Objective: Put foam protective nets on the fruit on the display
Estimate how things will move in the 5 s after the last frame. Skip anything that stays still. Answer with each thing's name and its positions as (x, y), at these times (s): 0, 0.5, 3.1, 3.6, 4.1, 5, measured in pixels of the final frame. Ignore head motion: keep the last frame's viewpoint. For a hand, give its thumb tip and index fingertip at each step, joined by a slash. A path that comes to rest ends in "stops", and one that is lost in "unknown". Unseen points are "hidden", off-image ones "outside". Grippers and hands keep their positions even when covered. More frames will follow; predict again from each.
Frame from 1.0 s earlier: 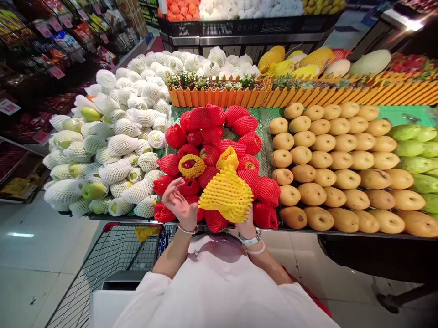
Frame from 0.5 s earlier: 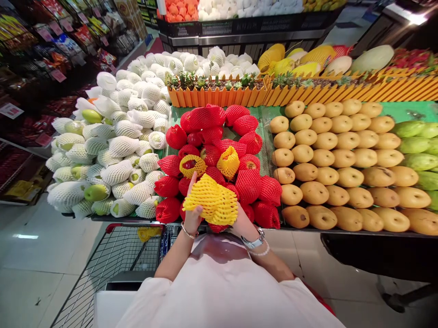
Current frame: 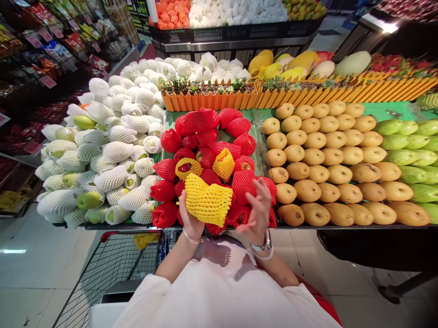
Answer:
fruit wrapped in yellow foam net: (207, 200) (226, 200) (225, 134) stops
yellow foam net: (142, 241) (142, 241) hidden hidden (112, 209) (240, 218)
left hand: (184, 190)/(198, 184) (213, 194)/(209, 182) unknown
right hand: (230, 222)/(233, 196) (251, 204)/(236, 188) unknown

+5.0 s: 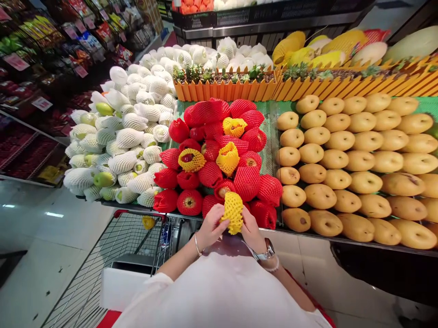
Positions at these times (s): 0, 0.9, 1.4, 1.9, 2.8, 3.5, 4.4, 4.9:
yellow foam net: (233, 212) (287, 231) (254, 221) (230, 213) (192, 201) (204, 193) (202, 203) (193, 210)
red pomegranate: (197, 133) (197, 133) (196, 126) (195, 183) (183, 199) (200, 195) (205, 202) (196, 209)
left hand: (230, 221)/(230, 222) (195, 137)/(195, 129) (196, 136)/(194, 118) (196, 197)/(202, 172) (183, 202)/(183, 187) (203, 203)/(192, 177) (187, 199)/(205, 194) (184, 205)/(198, 188)
right hand: (235, 217)/(228, 210) (276, 229)/(295, 218) unknown

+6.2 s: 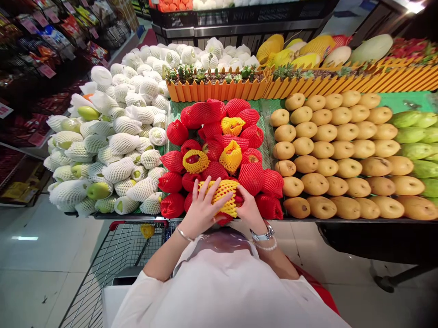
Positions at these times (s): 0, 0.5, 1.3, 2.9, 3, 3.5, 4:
yellow foam net: (224, 197) (216, 195) (214, 198) (214, 198) (219, 198) (225, 202) (218, 198)
red pomegranate: (223, 199) (216, 198) (214, 199) (213, 198) (218, 198) (224, 202) (218, 198)
left hand: (225, 216)/(230, 197) (205, 195)/(203, 180) (209, 188)/(210, 181) (198, 190)/(203, 179) (203, 193)/(206, 182) (223, 206)/(223, 198) (218, 204)/(216, 186)
right hand: (226, 205)/(227, 186) (249, 200)/(251, 173) (214, 201)/(224, 174) (217, 210)/(223, 202) (240, 195)/(235, 198) (230, 186)/(222, 185) unknown

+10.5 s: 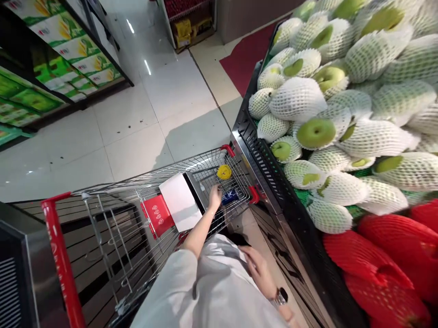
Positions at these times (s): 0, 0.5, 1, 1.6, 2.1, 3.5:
yellow foam net: (224, 171) (219, 176) (262, 236) outside outside outside
left hand: (220, 185)/(220, 182) (227, 182)/(226, 175) (257, 234)/(253, 231) outside outside outside
right hand: (248, 255)/(240, 251) (253, 262)/(249, 258) (281, 292)/(271, 279) outside unknown

